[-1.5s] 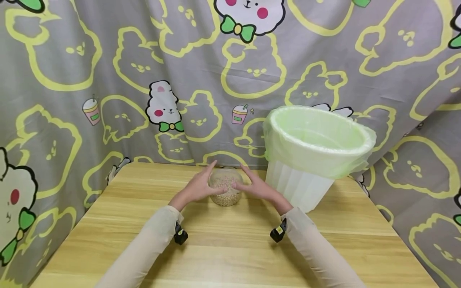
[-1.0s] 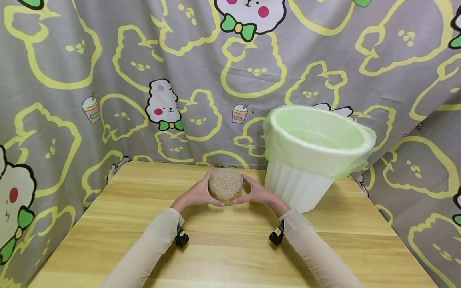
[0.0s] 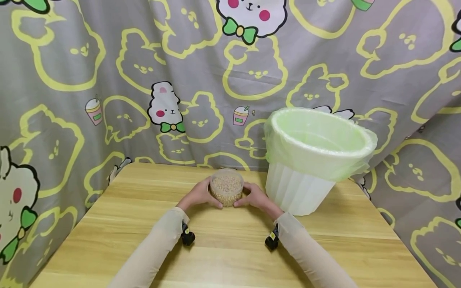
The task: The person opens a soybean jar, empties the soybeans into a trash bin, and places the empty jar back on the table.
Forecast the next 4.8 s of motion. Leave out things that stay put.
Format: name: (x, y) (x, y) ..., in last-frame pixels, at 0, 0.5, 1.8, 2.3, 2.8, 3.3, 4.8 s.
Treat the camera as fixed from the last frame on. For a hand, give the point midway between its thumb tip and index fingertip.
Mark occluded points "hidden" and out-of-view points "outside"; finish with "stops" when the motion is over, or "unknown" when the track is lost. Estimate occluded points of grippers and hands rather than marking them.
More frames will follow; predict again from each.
clear plastic soybean jar: (226, 190) (228, 170) (230, 160) (229, 159) (229, 167) (217, 157) (196, 143)
round translucent lid: (226, 182) (228, 161) (235, 153) (235, 152) (237, 155) (241, 152) (232, 197)
left hand: (221, 191) (225, 171) (230, 160) (231, 160) (231, 164) (217, 156) (194, 142)
right hand: (234, 195) (237, 174) (239, 153) (237, 153) (236, 155) (240, 153) (233, 198)

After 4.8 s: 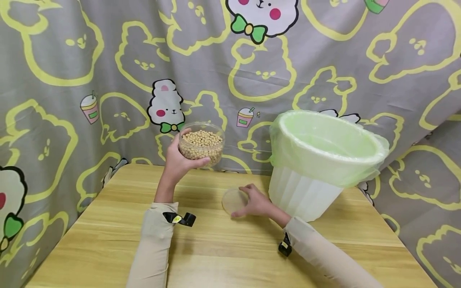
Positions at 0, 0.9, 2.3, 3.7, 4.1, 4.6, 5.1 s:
clear plastic soybean jar: (202, 145) (204, 146) (217, 150) (262, 112) (269, 108) (274, 108) (276, 108)
round translucent lid: (236, 202) (237, 204) (246, 205) stops
left hand: (198, 144) (200, 145) (214, 150) (262, 109) (269, 105) (273, 104) (276, 104)
right hand: (236, 202) (235, 197) (316, 149) (311, 152) stops

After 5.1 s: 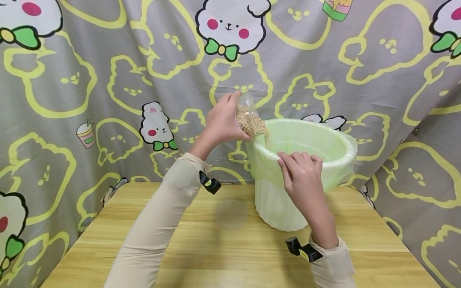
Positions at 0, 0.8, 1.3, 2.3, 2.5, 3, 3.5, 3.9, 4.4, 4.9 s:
clear plastic soybean jar: (248, 118) (249, 117) (249, 116) (254, 116) (256, 116) (260, 117) (262, 118) (263, 119) (266, 119) (271, 117)
left hand: (248, 114) (251, 113) (252, 115) (258, 115) (259, 115) (262, 116) (265, 117) (263, 115) (262, 110) (267, 108)

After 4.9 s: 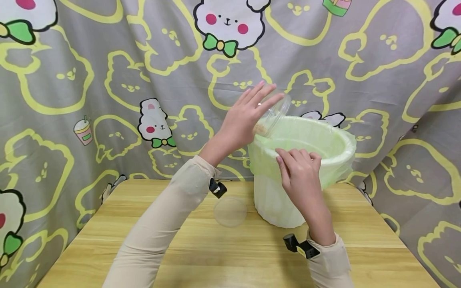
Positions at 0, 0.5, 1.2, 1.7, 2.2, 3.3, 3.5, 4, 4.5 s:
clear plastic soybean jar: (270, 114) (270, 110) (269, 116) (272, 111) (274, 115) (274, 118) (274, 119) (261, 107) (220, 130)
left hand: (266, 104) (264, 104) (266, 107) (265, 104) (269, 109) (271, 112) (271, 110) (260, 105) (217, 131)

